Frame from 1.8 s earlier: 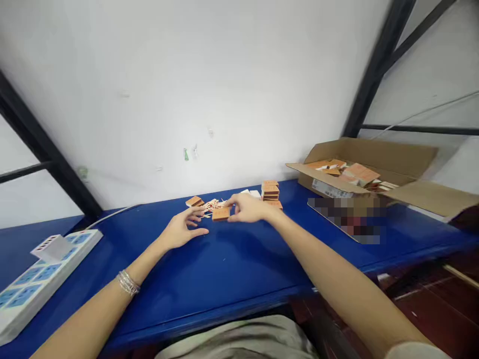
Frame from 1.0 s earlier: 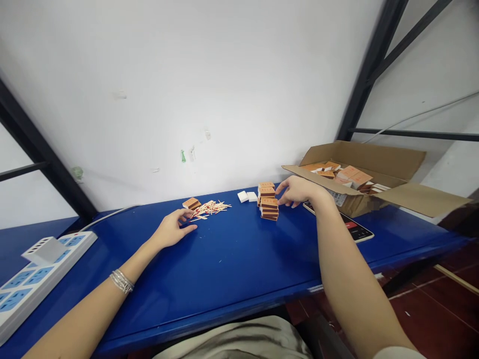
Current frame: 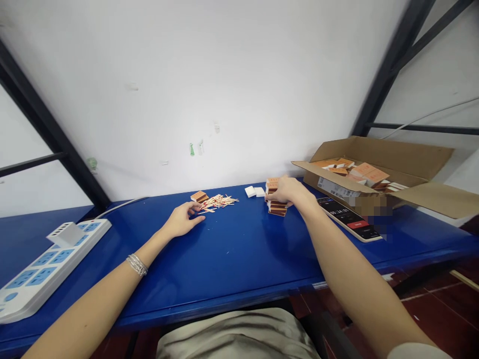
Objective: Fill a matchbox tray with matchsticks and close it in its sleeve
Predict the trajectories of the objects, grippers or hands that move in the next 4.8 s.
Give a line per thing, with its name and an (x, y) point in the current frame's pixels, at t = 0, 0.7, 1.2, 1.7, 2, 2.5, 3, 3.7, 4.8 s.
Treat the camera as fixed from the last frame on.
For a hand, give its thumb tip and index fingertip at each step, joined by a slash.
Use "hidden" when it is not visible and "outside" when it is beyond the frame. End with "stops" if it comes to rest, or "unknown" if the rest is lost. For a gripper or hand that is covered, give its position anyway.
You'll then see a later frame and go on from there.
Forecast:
white matchbox tray: (250, 191) (250, 191) (243, 192) (234, 192) (213, 235) (245, 210) stops
left hand: (205, 217)/(202, 208) (200, 199)/(191, 192) (201, 206)/(195, 201) (200, 213)/(202, 216) (201, 213)/(203, 216) (202, 213)/(203, 216) (213, 219)/(212, 220) (207, 214)/(210, 211) (208, 218)/(209, 218)
right hand: (264, 199)/(279, 185) (270, 180)/(290, 171) (248, 200)/(244, 193) (242, 198)/(235, 190) (228, 235)/(214, 231) (259, 210)/(247, 206) (220, 222)/(219, 223) (218, 207)/(219, 211) (228, 238)/(222, 226)

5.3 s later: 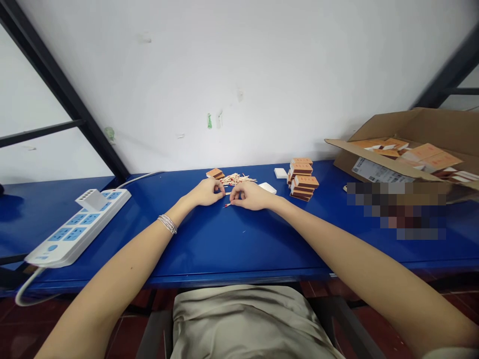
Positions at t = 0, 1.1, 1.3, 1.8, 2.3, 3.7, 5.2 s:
red-tipped matchstick: (230, 203) (236, 211) (236, 211) (236, 211) (236, 211) (236, 211) hidden
red-tipped matchstick: (228, 193) (232, 203) stops
left hand: (223, 195)/(223, 194) (224, 196)/(223, 195) (225, 196)/(224, 195) (224, 197)/(223, 196) (223, 196)/(222, 196) (224, 190)/(222, 191) (234, 181)/(232, 184)
right hand: (234, 203)/(232, 203) (239, 200)/(236, 199) (238, 196)/(235, 196) (237, 194)/(234, 195) (239, 201)/(237, 202) (237, 195)/(236, 195) (233, 182)/(233, 183)

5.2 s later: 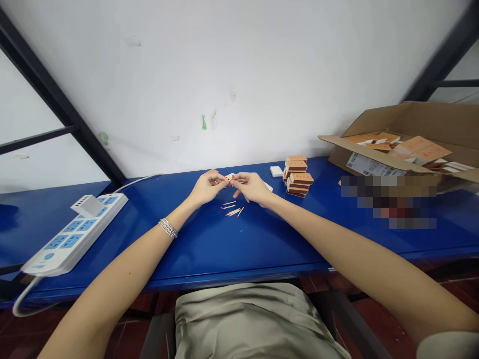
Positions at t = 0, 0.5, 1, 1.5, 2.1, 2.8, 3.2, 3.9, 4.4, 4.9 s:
left hand: (230, 181)/(228, 184) (224, 189)/(220, 186) (212, 187)/(213, 187) (212, 185)/(212, 186) (226, 197)/(225, 198) (222, 191)/(221, 193) (227, 189)/(226, 192) (226, 193)/(225, 197) (210, 187)/(210, 186) (212, 185)/(212, 186)
right hand: (229, 182)/(229, 183) (230, 190)/(229, 189) (230, 200)/(227, 199) (231, 200)/(227, 198) (231, 194)/(228, 190) (233, 197)/(231, 196) (235, 194)/(232, 195) (232, 197)/(231, 197) (234, 202)/(233, 204) (232, 195)/(231, 190)

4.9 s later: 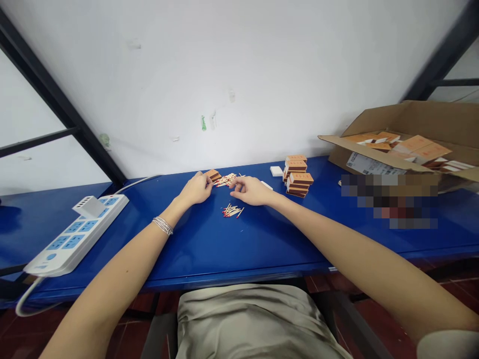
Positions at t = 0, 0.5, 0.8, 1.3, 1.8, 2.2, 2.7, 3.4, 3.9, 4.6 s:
left hand: (212, 185)/(212, 187) (214, 185)/(217, 184) (210, 185)/(211, 186) (226, 189)/(227, 192) (220, 187)/(219, 188) (221, 186)/(219, 185) (222, 187)/(222, 189) (219, 188)/(221, 185) (219, 187)/(219, 187) (228, 188)/(229, 186)
right hand: (232, 195)/(231, 191) (233, 205)/(232, 206) (233, 205)/(231, 204) (231, 192)/(231, 192) (232, 201)/(231, 202) (233, 199)/(230, 199) (233, 191)/(232, 187) (232, 198)/(232, 200) (233, 196)/(232, 197) (235, 203)/(234, 205)

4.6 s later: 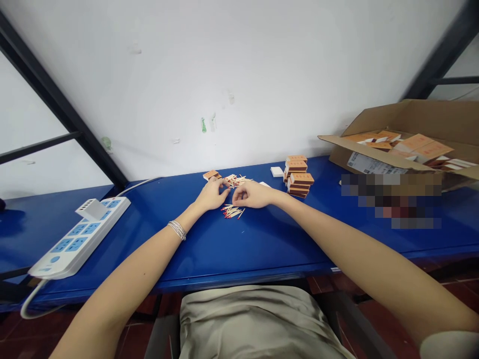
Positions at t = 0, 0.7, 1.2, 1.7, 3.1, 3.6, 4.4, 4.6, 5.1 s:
left hand: (229, 189)/(230, 188) (231, 191)/(229, 191) (227, 189)/(226, 191) (231, 186)/(230, 189) (230, 193)/(233, 187) (227, 191)/(227, 191) (223, 190)/(223, 191) stops
right hand: (236, 204)/(235, 206) (245, 188)/(237, 185) (239, 190)/(236, 191) (233, 182)/(232, 185) (246, 187)/(241, 188) (242, 194)/(235, 196) (234, 189)/(229, 187) (230, 197)/(225, 196) (242, 193)/(242, 194)

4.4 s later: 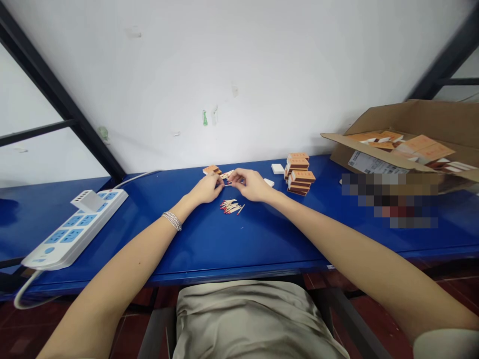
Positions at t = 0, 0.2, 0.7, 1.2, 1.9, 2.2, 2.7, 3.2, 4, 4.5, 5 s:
left hand: (223, 185)/(223, 186) (221, 185)/(221, 186) (220, 185)/(220, 189) (221, 187)/(220, 189) (223, 185)/(222, 183) (230, 182)/(227, 182) (226, 185)/(225, 188) (225, 196)/(224, 196) (235, 180)/(235, 184) (227, 194)/(228, 195) (223, 192)/(224, 196)
right hand: (234, 184)/(229, 183) (230, 193)/(225, 191) (242, 189)/(242, 190) (245, 187)/(243, 188) (241, 185)/(240, 188) (242, 185)/(239, 186) (252, 178)/(248, 180) (250, 184)/(248, 183) (250, 174)/(245, 174) (243, 188)/(239, 190) (242, 190)/(238, 193)

